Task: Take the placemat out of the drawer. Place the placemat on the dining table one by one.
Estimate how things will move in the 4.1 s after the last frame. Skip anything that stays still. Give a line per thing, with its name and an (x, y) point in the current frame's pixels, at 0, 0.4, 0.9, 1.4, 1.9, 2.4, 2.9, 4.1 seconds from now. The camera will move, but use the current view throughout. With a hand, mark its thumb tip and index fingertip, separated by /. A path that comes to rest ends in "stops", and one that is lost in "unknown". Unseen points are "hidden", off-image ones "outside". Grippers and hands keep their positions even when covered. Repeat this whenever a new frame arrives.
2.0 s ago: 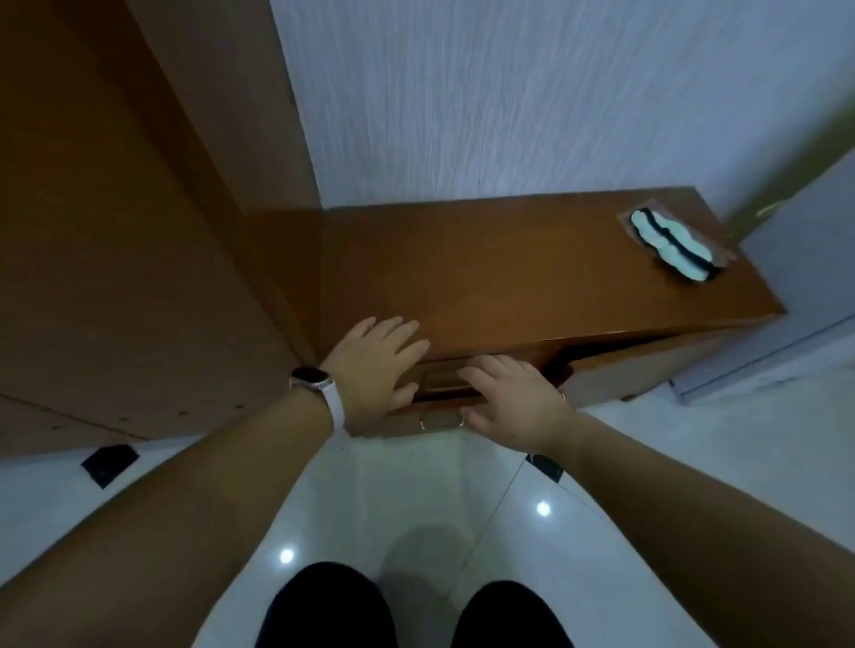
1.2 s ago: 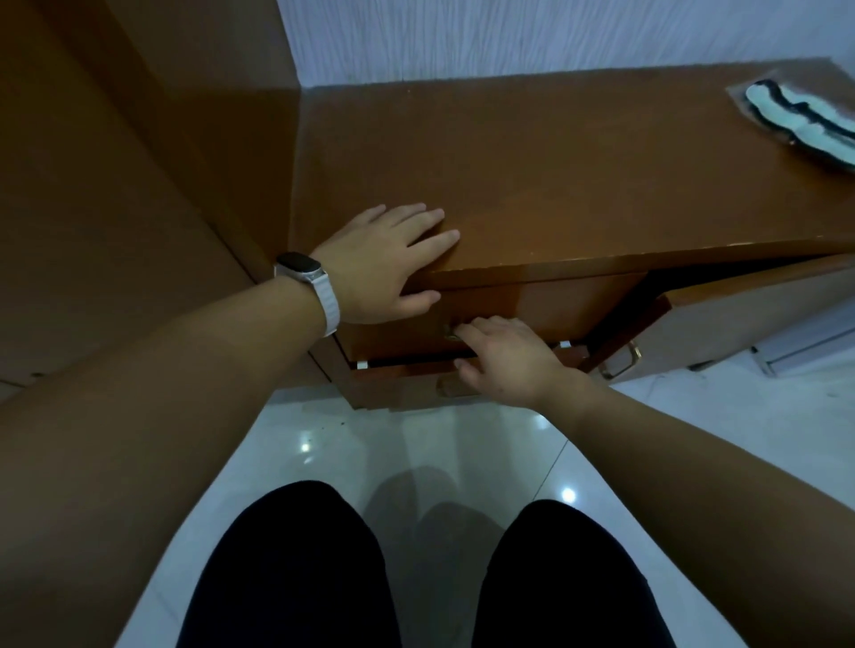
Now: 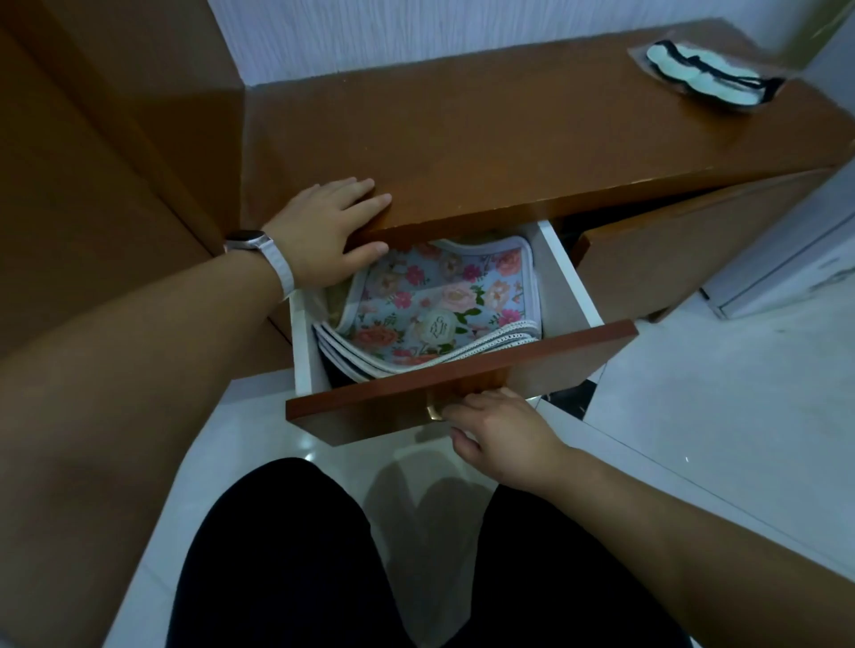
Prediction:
blue placemat with pink roses: (434, 310) (434, 310) (434, 310) (437, 293) (443, 286) (441, 291) (460, 178) hidden
stack of floral placemats with gray backing: (427, 337) (427, 337) (427, 337) (444, 307) (459, 301) (459, 312) (466, 130) hidden
left hand: (384, 243)/(384, 190) (402, 321)/(409, 273) (438, 343)/(439, 310) (487, 348)/(495, 327) (487, 336)/(492, 322) (450, 351)/(452, 343) (450, 238)/(454, 220) unknown
right hand: (455, 432)/(451, 429) (470, 419)/(459, 399) (529, 321)/(502, 269) (515, 331)/(495, 291) (509, 333)/(505, 312) (498, 329)/(495, 319) (523, 218)/(519, 191) unknown

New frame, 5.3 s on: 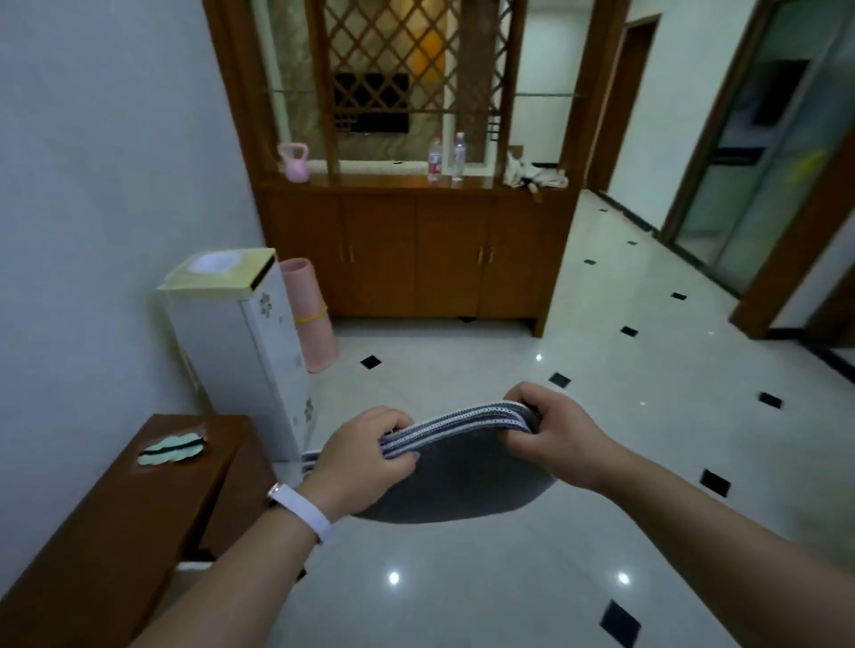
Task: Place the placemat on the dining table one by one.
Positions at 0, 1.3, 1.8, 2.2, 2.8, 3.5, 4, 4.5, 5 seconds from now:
blue placemat with pink roses: (448, 417) hidden hidden hidden outside outside outside outside outside
stack of floral placemats with gray backing: (452, 468) outside hidden outside outside outside outside outside outside
left hand: (415, 456)/(415, 444) outside unknown

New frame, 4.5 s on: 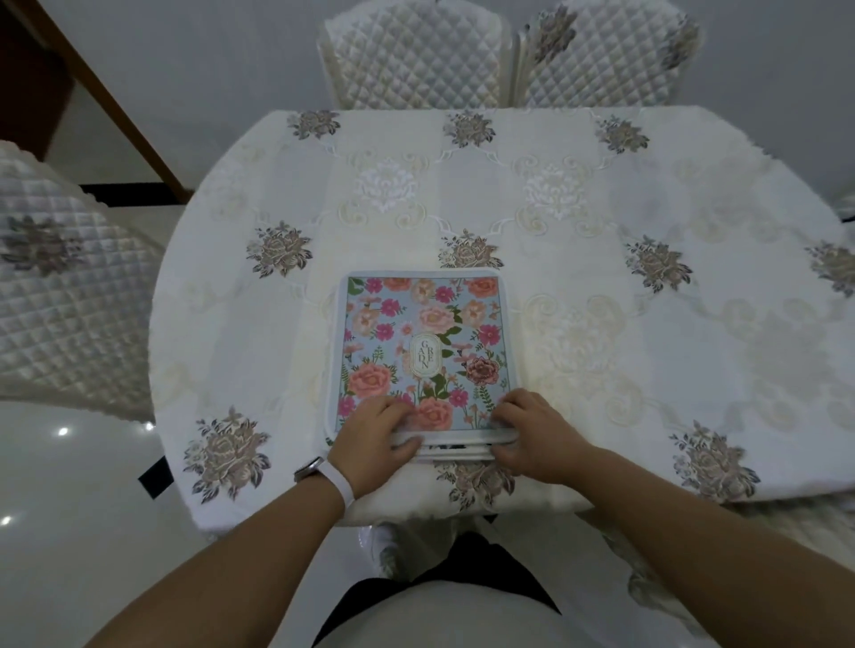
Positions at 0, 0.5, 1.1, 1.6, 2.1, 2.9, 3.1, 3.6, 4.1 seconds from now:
blue placemat with pink roses: (423, 355) (425, 356) (443, 357) (467, 374) (497, 432) outside outside outside outside
left hand: (421, 438)/(413, 414) (363, 366)/(340, 347) (374, 349)/(366, 342) (408, 353)/(409, 348) (431, 407)/(438, 391) (796, 609)/(800, 582) outside outside outside
right hand: (493, 450)/(494, 422) (482, 384)/(507, 355) (507, 351)/(522, 345) (542, 376)/(551, 374) (577, 456)/(590, 456) outside outside outside outside

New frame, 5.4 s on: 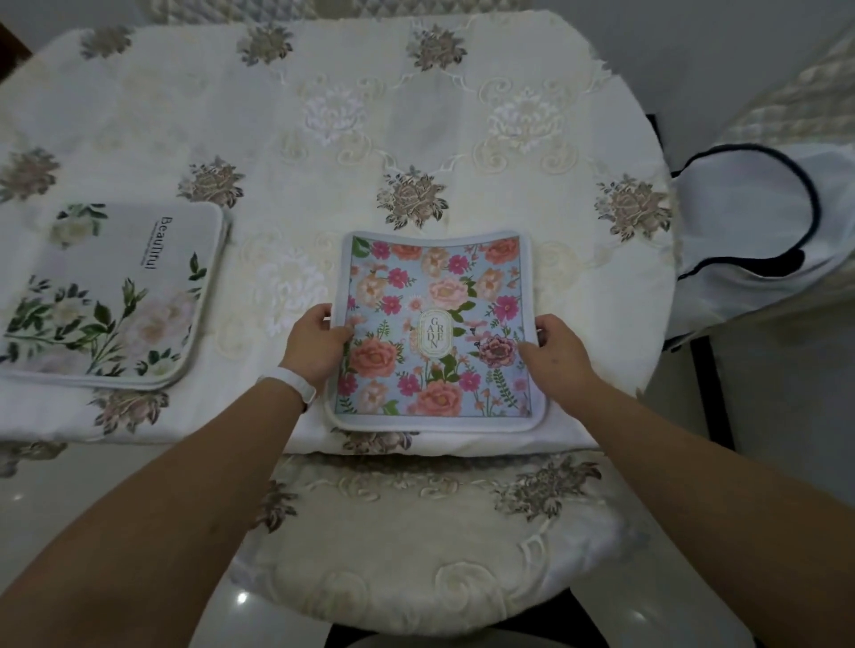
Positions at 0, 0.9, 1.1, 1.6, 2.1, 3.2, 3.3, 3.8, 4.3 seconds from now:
blue placemat with pink roses: (434, 334) (434, 351) (433, 352) (433, 347) (433, 342) (437, 324) stops
left hand: (352, 324)/(353, 314) (407, 258)/(405, 227) (405, 253)/(401, 223) (382, 300)/(364, 264) (417, 387)/(404, 340) (203, 411)/(206, 376) (178, 417)/(183, 378) (28, 566)/(19, 507) outside
right hand: (520, 340)/(522, 332) (410, 266)/(414, 230) (414, 257)/(419, 225) (473, 298)/(486, 259) (443, 392)/(449, 345) (345, 386)/(359, 342) (326, 392)/(337, 339) (225, 434)/(223, 375) (75, 477)/(87, 417)

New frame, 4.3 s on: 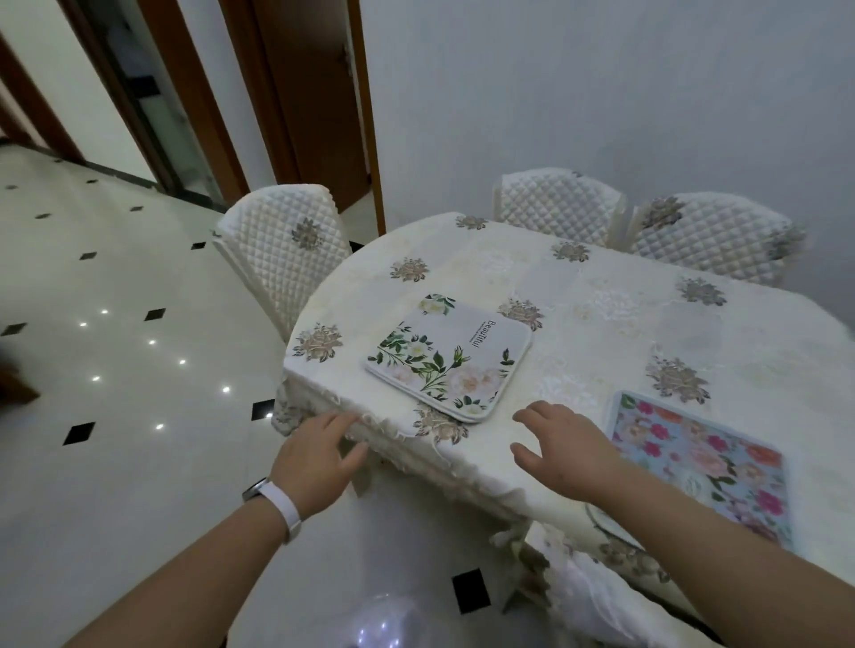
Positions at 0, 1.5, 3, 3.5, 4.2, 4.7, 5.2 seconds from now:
white floral 'Beautiful' placemat: (449, 354) (449, 356) (456, 365) (419, 340) (210, 304) (131, 293) (128, 250)
left hand: (363, 444)/(357, 415) (383, 347)/(382, 348) (410, 326)/(410, 326) (368, 304)/(370, 305) (132, 294)/(134, 291) (47, 291)/(49, 291) (65, 240)/(66, 237)
right hand: (511, 442)/(511, 412) (455, 358)/(466, 357) (501, 364)/(516, 365) (456, 333)/(460, 329) (228, 280)/(234, 269) (149, 263)/(149, 250) (155, 223)/(157, 215)

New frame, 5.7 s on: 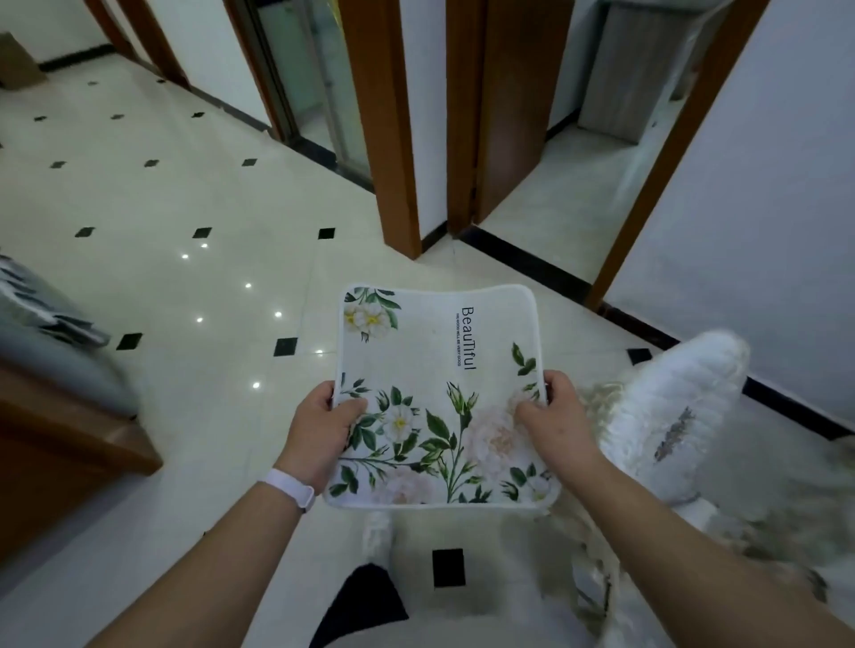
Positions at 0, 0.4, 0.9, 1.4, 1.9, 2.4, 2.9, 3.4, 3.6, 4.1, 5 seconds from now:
white floral 'Beautiful' placemat: (442, 398) (466, 286) (543, 235) (647, 204) (765, 207) outside outside outside outside outside outside
left hand: (362, 403)/(363, 393) (410, 279)/(415, 271) (494, 222)/(500, 218) (605, 183)/(613, 181) (721, 183)/(735, 179) outside outside outside outside outside outside
right hand: (523, 405)/(527, 379) (527, 307)/(535, 291) (597, 266)/(611, 254) (690, 237)/(704, 229) (805, 239)/(821, 240) outside outside outside outside outside outside

